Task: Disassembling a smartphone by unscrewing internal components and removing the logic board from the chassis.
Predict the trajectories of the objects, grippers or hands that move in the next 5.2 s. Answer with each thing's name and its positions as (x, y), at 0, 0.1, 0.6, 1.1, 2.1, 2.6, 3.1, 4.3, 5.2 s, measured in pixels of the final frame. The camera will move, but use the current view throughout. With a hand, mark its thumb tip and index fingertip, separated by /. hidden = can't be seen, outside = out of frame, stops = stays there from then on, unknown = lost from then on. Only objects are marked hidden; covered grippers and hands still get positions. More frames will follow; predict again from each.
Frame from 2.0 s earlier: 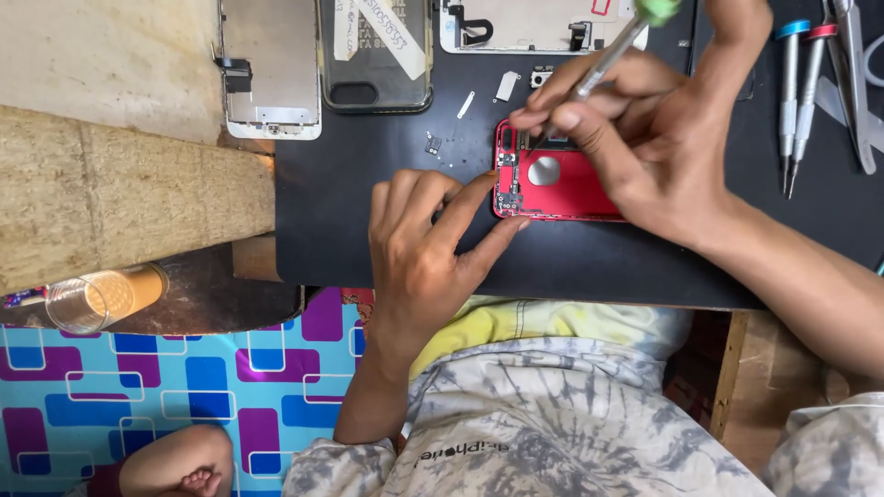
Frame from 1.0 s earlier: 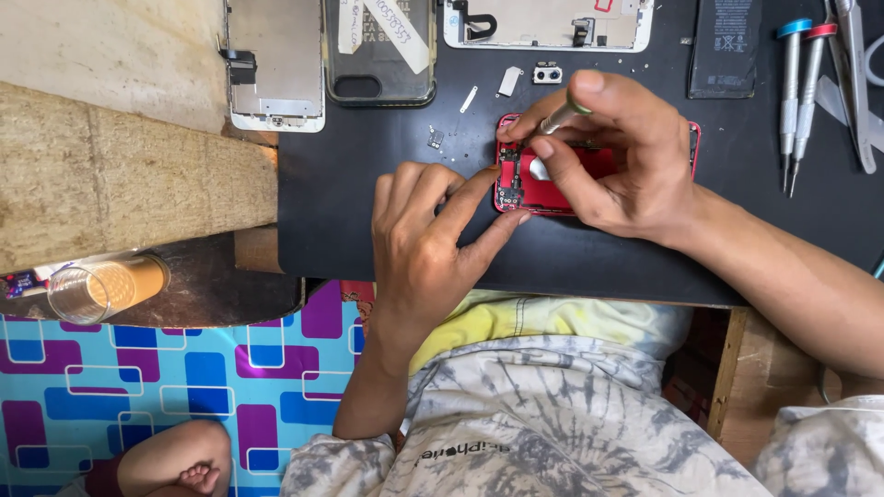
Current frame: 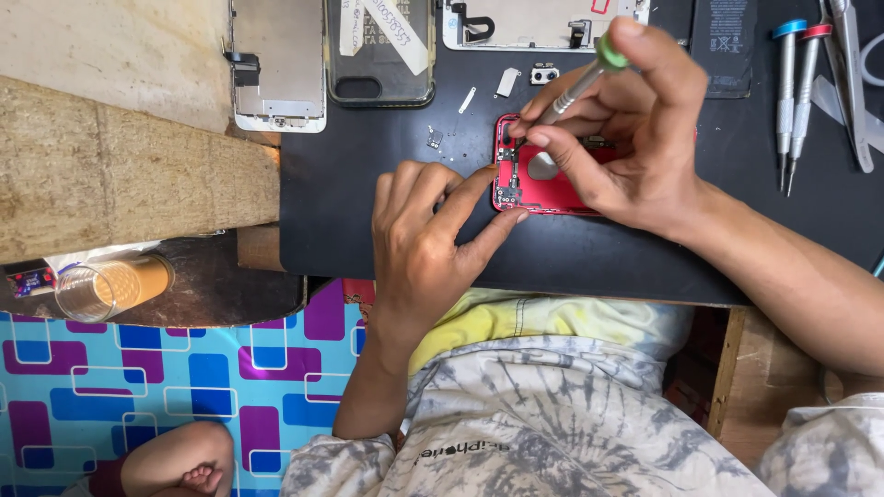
green-capped precision screwdriver: (570, 95) (589, 74) (567, 89) (574, 81) (539, 129) (531, 165) (531, 176) (536, 178) (533, 184)
right hand: (534, 136)/(625, 39) (549, 123)/(656, 13) (532, 134)/(616, 26) (539, 132)/(630, 19) (541, 151)/(531, 136) (540, 173)/(530, 154) (530, 177)/(528, 154) (531, 174)/(534, 158) (542, 184)/(521, 155)

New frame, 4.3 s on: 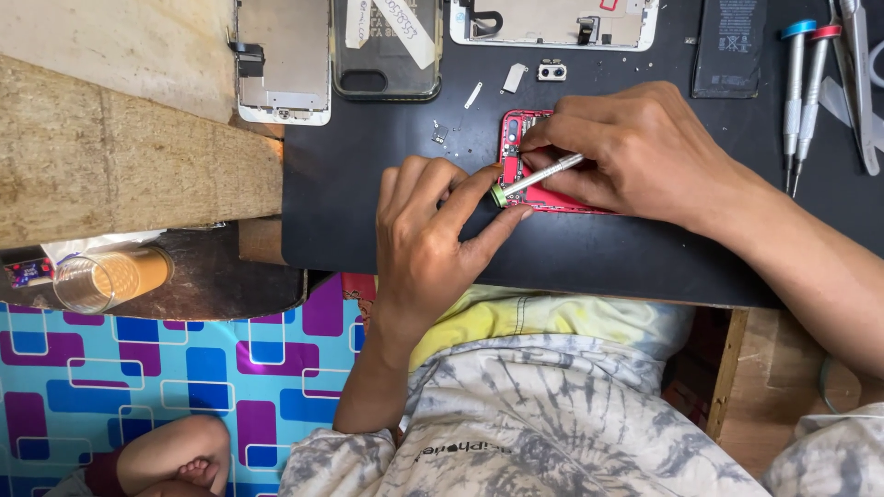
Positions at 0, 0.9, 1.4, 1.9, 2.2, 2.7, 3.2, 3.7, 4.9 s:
green-capped precision screwdriver: (544, 173) (540, 179) (540, 184) (542, 171) (537, 179) (538, 183) (615, 107) (608, 61) outside
right hand: (538, 169)/(543, 152) (550, 179)/(529, 149) (545, 175)/(532, 151) (545, 177)/(542, 150) (544, 180)/(523, 153) (551, 169)/(526, 153) (601, 109)/(596, 93) (607, 71)/(602, 48) (825, 80)/(839, 62)

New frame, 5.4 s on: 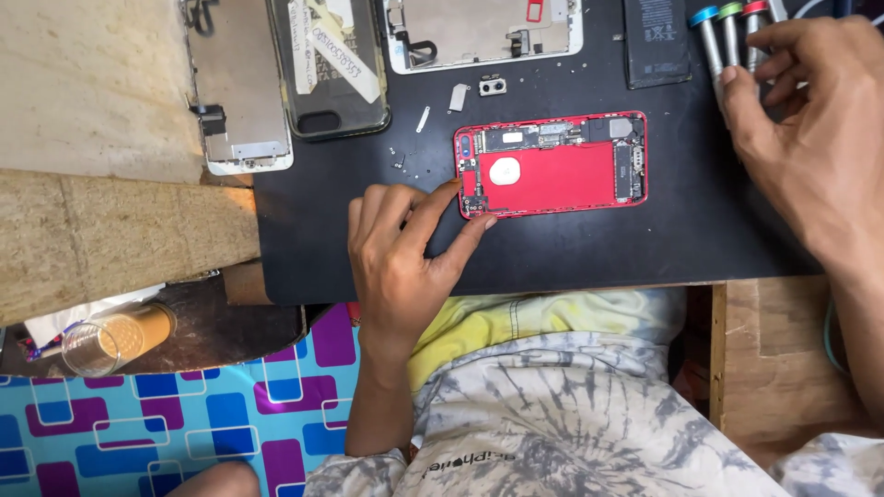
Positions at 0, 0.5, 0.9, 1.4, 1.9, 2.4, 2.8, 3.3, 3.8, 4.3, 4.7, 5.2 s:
left hand: (492, 212)/(463, 182) (488, 214)/(464, 186) (489, 214)/(464, 189) (490, 216)/(461, 186) (487, 215)/(461, 186) (489, 217)/(490, 193) stops
right hand: (741, 76)/(765, 39) (563, 151)/(562, 123) (576, 144)/(586, 124) (582, 149)/(587, 126) (582, 150)/(587, 126) (575, 144)/(585, 124) (574, 143)/(578, 129) (581, 145)/(582, 130) (572, 154)/(580, 134) (570, 148)/(585, 130) stops

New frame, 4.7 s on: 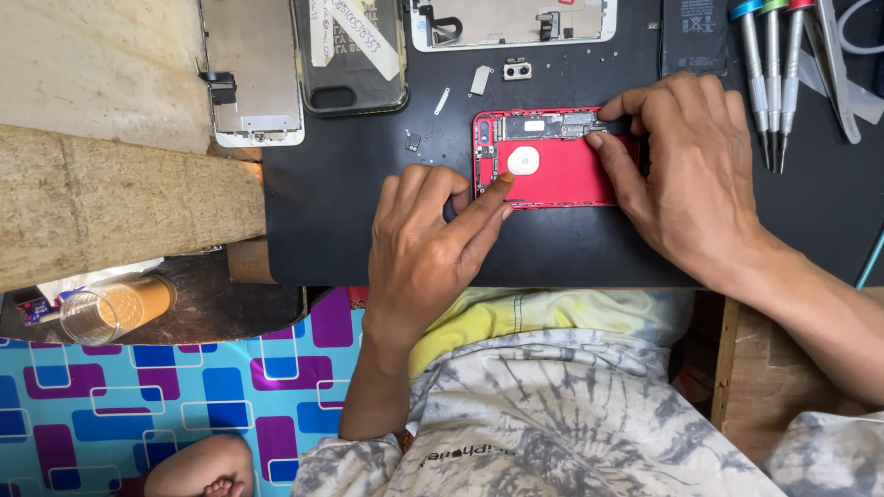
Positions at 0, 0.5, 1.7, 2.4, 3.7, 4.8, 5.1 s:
left hand: (507, 206)/(511, 178) (508, 206)/(512, 181) (507, 204)/(507, 146) stops
right hand: (597, 133)/(613, 116) (599, 130)/(613, 113) (598, 128)/(616, 111) (592, 148)/(611, 123) (598, 160)/(584, 143) (582, 133)/(594, 117) (566, 131)/(592, 110)

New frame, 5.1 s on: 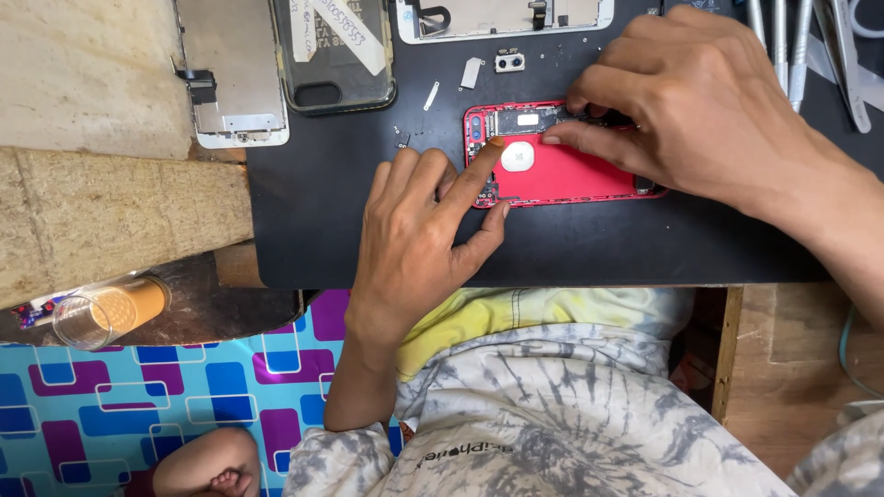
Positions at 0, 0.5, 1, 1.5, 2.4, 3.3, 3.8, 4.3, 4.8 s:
left hand: (503, 203)/(502, 143) (504, 200)/(502, 141) (500, 206)/(485, 161) (498, 208)/(484, 179) (501, 224)/(479, 177) (492, 218)/(471, 164) (480, 176)/(471, 133) (486, 172)/(482, 143) (491, 176)/(490, 147)
right hand: (563, 123)/(590, 100) (531, 117)/(580, 102) (574, 129)/(589, 103) (543, 187)/(503, 177) (511, 191)/(501, 171) (495, 199)/(476, 166) (535, 131)/(543, 109) (542, 137)/(541, 122) (548, 133)/(548, 114)

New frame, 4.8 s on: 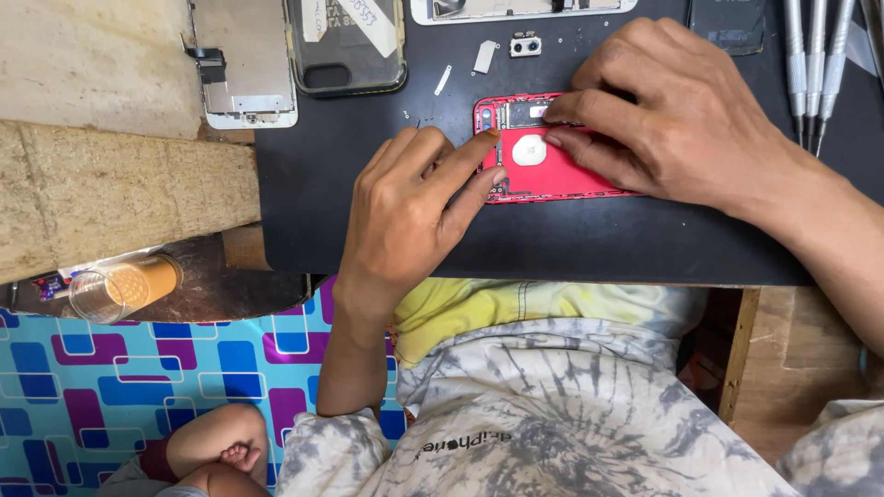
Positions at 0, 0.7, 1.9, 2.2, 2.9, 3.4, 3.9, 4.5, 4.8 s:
left hand: (496, 170)/(496, 139) (490, 151)/(484, 116) (487, 144)/(484, 101) (485, 141)/(482, 99) (487, 143)/(483, 104) (487, 144)/(485, 108) (485, 147)/(483, 111) (491, 145)/(485, 111) (493, 148)/(486, 109)
right hand: (558, 126)/(558, 107) (597, 118)/(613, 92) (635, 115)/(648, 85) (645, 132)/(641, 95) (623, 121)/(642, 98) (614, 108)/(637, 89) (633, 121)/(639, 98) (655, 116)/(649, 103) (645, 123)/(640, 99)

